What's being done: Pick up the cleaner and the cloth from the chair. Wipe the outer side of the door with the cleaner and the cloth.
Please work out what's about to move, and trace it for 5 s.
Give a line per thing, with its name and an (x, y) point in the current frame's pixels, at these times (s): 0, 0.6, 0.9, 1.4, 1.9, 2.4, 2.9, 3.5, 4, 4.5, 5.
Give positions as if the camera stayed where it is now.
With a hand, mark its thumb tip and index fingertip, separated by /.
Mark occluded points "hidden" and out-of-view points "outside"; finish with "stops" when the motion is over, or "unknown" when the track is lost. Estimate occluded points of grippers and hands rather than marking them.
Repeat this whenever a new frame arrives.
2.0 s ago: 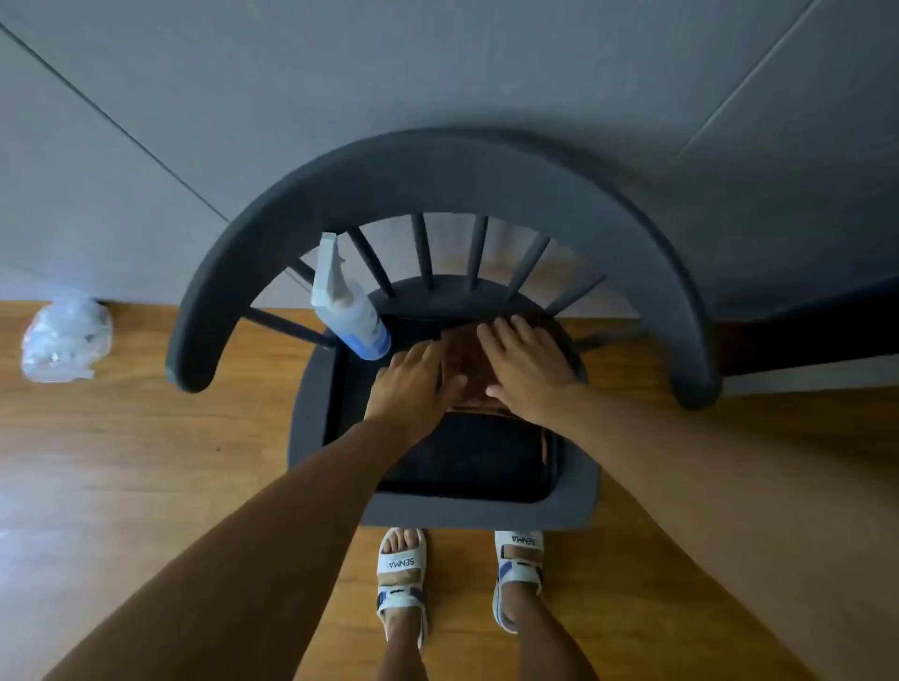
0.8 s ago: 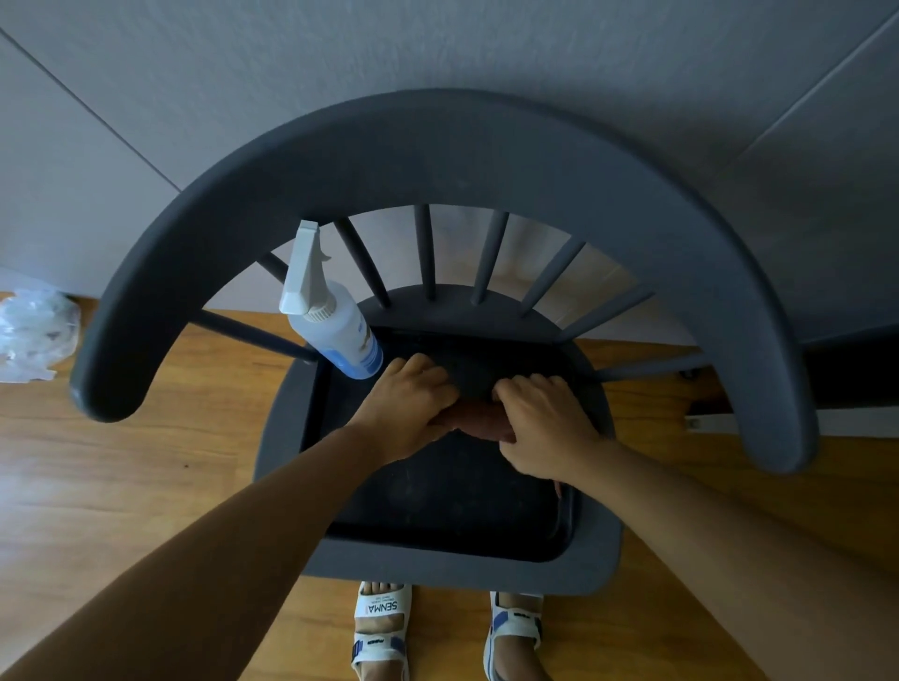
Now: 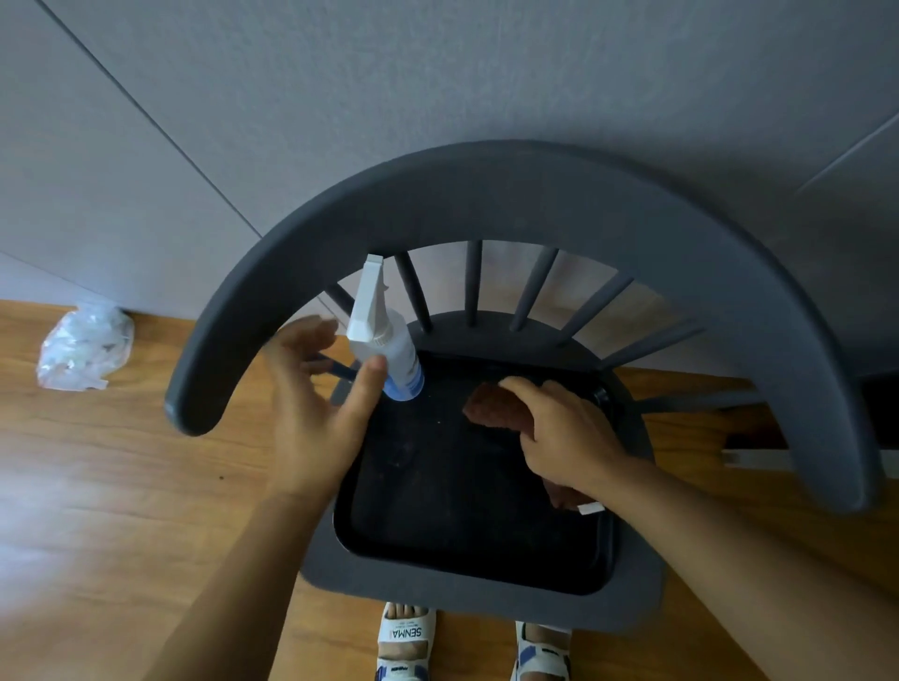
white and blue spray bottle: (386, 345) (388, 342) (404, 340) (424, 334) hidden hidden hidden hidden hidden hidden hidden
brown cloth: (523, 433) (492, 419) (489, 428) (526, 432) hidden hidden hidden hidden hidden hidden hidden
left hand: (375, 359)/(327, 329) (419, 335)/(376, 281) (441, 356)/(409, 293) (481, 353)/(437, 245) unknown
right hand: (521, 429)/(500, 376) (487, 434)/(493, 378) (483, 444)/(485, 390) (497, 406)/(506, 349) unknown

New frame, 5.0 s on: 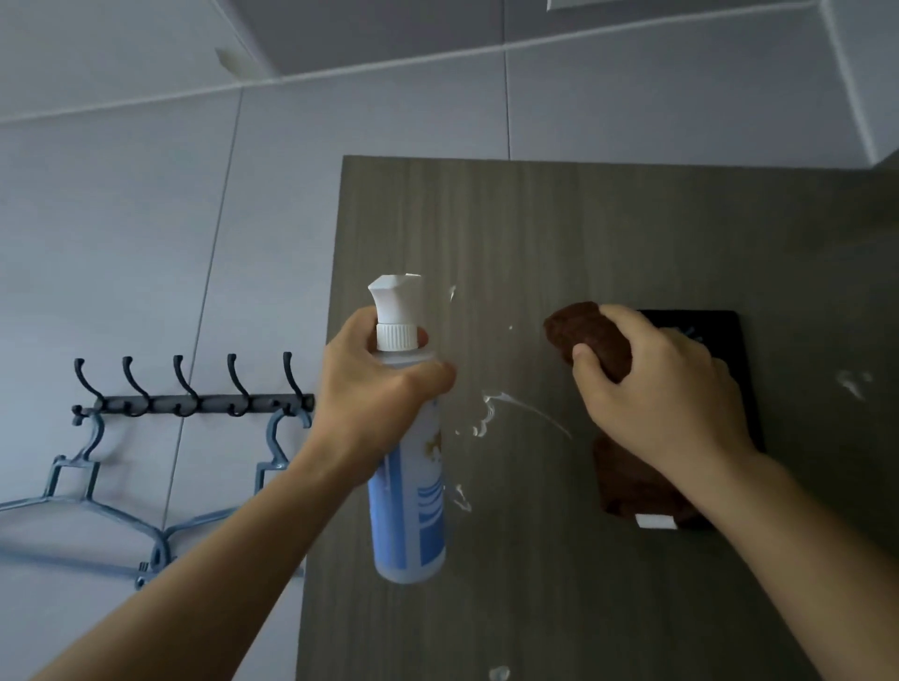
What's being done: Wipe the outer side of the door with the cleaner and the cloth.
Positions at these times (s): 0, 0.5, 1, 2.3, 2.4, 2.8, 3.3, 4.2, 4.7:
white and blue spray bottle: (406, 442) (374, 448) (308, 467) (354, 462) (354, 460) (351, 475) (354, 484) (392, 477) (434, 468)
brown cloth: (618, 407) (602, 355) (530, 317) (489, 372) (490, 366) (491, 399) (482, 406) (563, 344) (563, 344)
left hand: (449, 371)/(419, 343) (419, 373)/(401, 346) (364, 406)/(344, 386) (389, 430)/(386, 399) (390, 430)/(386, 400) (389, 429)/(384, 405) (390, 428)/(384, 406) (440, 425)/(426, 404) (468, 409)/(456, 387)
right hand: (580, 347)/(602, 306) (564, 310)/(593, 245) (490, 278)/(497, 221) (446, 355)/(439, 331) (443, 349)/(436, 327) (439, 389)/(439, 367) (437, 392)/(440, 364) (528, 300)/(535, 273) (528, 300)/(537, 272)

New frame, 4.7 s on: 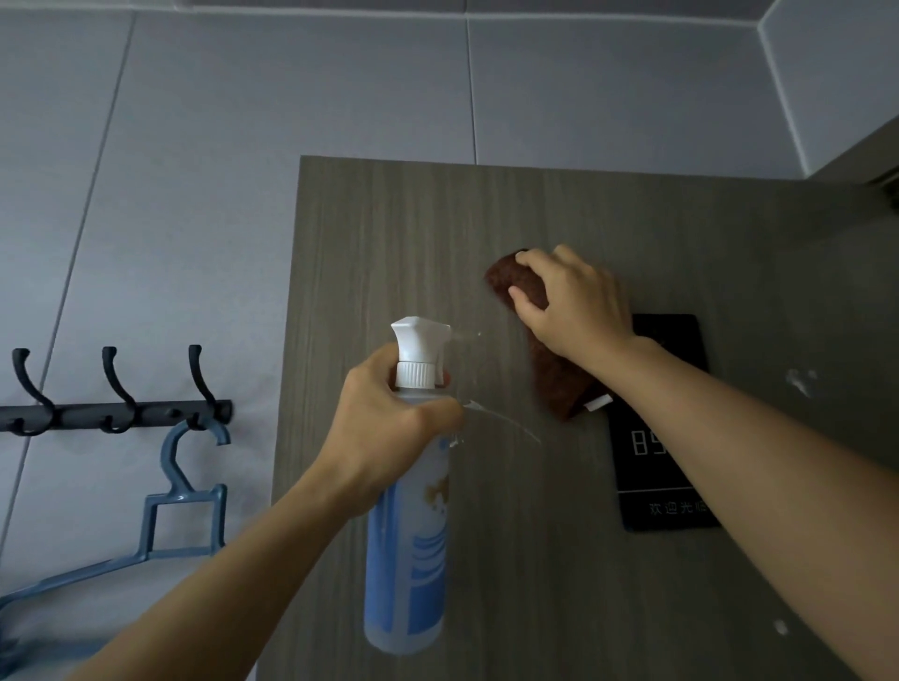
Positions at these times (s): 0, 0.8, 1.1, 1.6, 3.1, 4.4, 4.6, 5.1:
white and blue spray bottle: (412, 494) (309, 504) (323, 509) (338, 511) (341, 514) outside outside outside
brown cloth: (551, 337) (546, 347) (518, 461) (503, 500) (503, 443) (510, 444) (526, 472) (524, 475)
left hand: (453, 415)/(437, 387) (358, 429)/(364, 394) (369, 431)/(361, 405) (387, 427)/(362, 408) (380, 435)/(362, 408) (378, 619)/(371, 561) (392, 631)/(384, 564) (380, 661)/(373, 601)
right hand: (513, 284)/(522, 253) (510, 296)/(519, 256) (478, 446)/(469, 394) (461, 482)/(458, 431) (456, 410)/(454, 370) (479, 398)/(488, 360) (492, 428)/(498, 384) (494, 430)/(502, 388)

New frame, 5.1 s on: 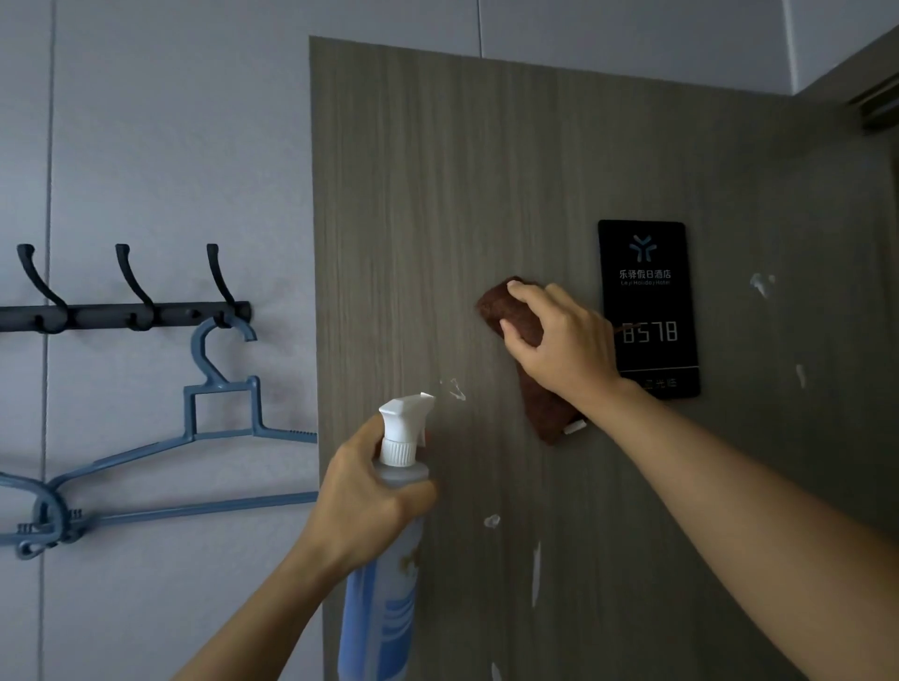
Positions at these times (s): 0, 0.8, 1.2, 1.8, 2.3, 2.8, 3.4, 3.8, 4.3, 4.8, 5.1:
white and blue spray bottle: (388, 550) (352, 483) (355, 482) (381, 453) (410, 443) (421, 442) (430, 444) (408, 451) (404, 467) (404, 487) (403, 518)
brown cloth: (534, 358) (510, 432) (495, 450) (550, 396) (577, 358) (564, 357) (541, 321) (522, 390) (523, 218) (517, 421) (547, 460)
left hand: (432, 488)/(422, 448) (388, 419)/(375, 388) (395, 419)/(376, 387) (423, 392)/(407, 364) (447, 380)/(432, 351) (450, 375)/(431, 350) (460, 380)/(434, 353) (436, 386)/(411, 360) (433, 430)/(422, 391) (440, 425)/(422, 394) (436, 457)/(419, 425)
right hand: (509, 321)/(516, 285) (474, 407)/(471, 367) (455, 436)/(449, 393) (521, 356)/(529, 323) (552, 307)/(563, 281) (535, 314)/(540, 281) (513, 278)/(521, 247) (481, 377)/(473, 333) (505, 159)/(517, 136) (485, 406)/(477, 366) (526, 426)/(530, 389)

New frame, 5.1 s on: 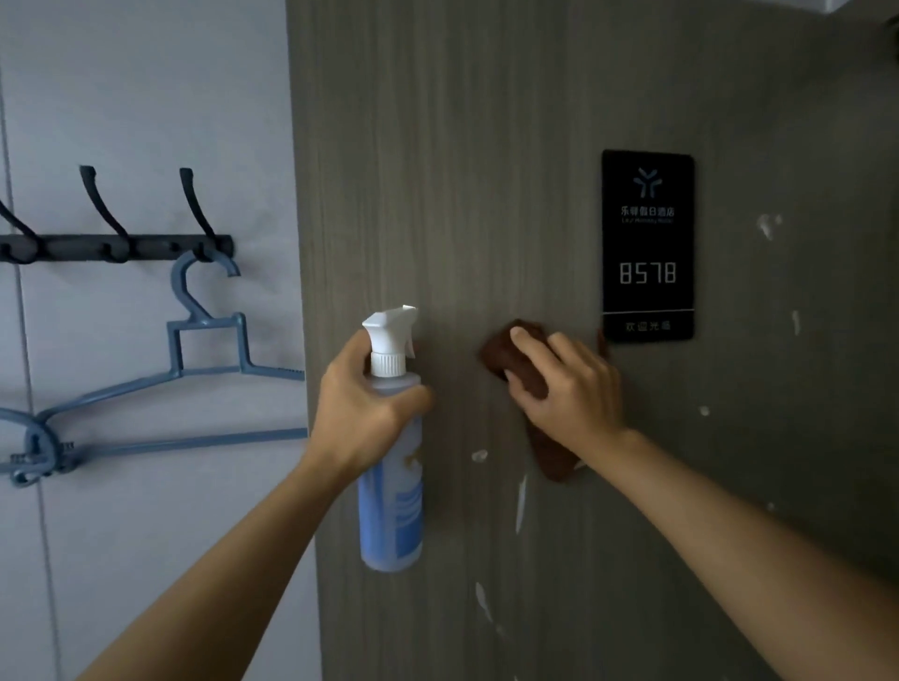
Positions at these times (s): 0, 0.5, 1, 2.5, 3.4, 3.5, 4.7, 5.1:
white and blue spray bottle: (391, 449) (419, 633) (432, 589) (397, 538) (399, 536) (401, 538) (688, 363) (721, 350)
brown cloth: (537, 399) (565, 444) (565, 446) (535, 466) (544, 439) (521, 489) (774, 383) (877, 341)
left hand: (425, 392)/(407, 361) (460, 571)/(449, 523) (466, 537)/(450, 480) (434, 489)/(414, 439) (436, 488)/(425, 439) (438, 487)/(422, 440) (742, 308)/(722, 274) (769, 294)/(754, 266)
right hand: (516, 366)/(522, 329) (549, 410)/(555, 372) (547, 414)/(555, 375) (506, 431)/(509, 395) (527, 398)/(541, 365) (496, 456)/(502, 412) (747, 328)/(765, 296) (856, 285)/(886, 251)

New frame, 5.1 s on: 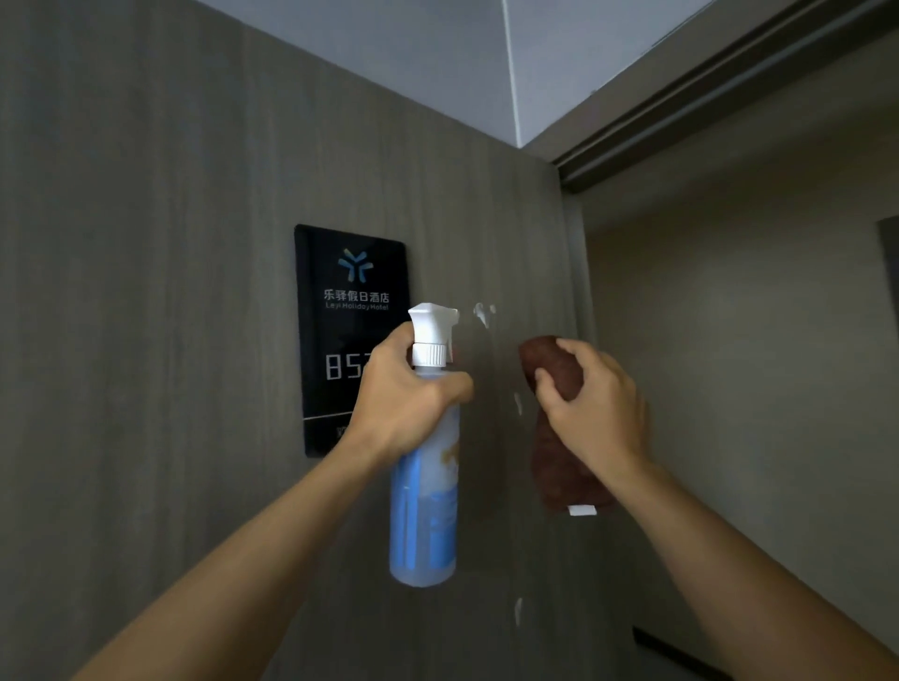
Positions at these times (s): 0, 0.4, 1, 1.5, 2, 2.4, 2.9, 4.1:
white and blue spray bottle: (427, 454) (446, 431) (425, 418) stops
brown cloth: (562, 425) (571, 372) (516, 340) (520, 342) (517, 365) (519, 320) (518, 339) (573, 336)
left hand: (464, 388)/(451, 358) (477, 374)/(471, 352) (459, 357)/(444, 336) (464, 356)/(446, 337) (466, 357)/(445, 337) (467, 359)/(448, 337) stops
right hand: (541, 373)/(558, 342) (552, 328)/(564, 301) (491, 312)/(489, 281) (492, 317)/(487, 289) (487, 348)/(482, 315) (496, 282)/(499, 263) (489, 311)/(484, 283) (545, 308)/(538, 285)

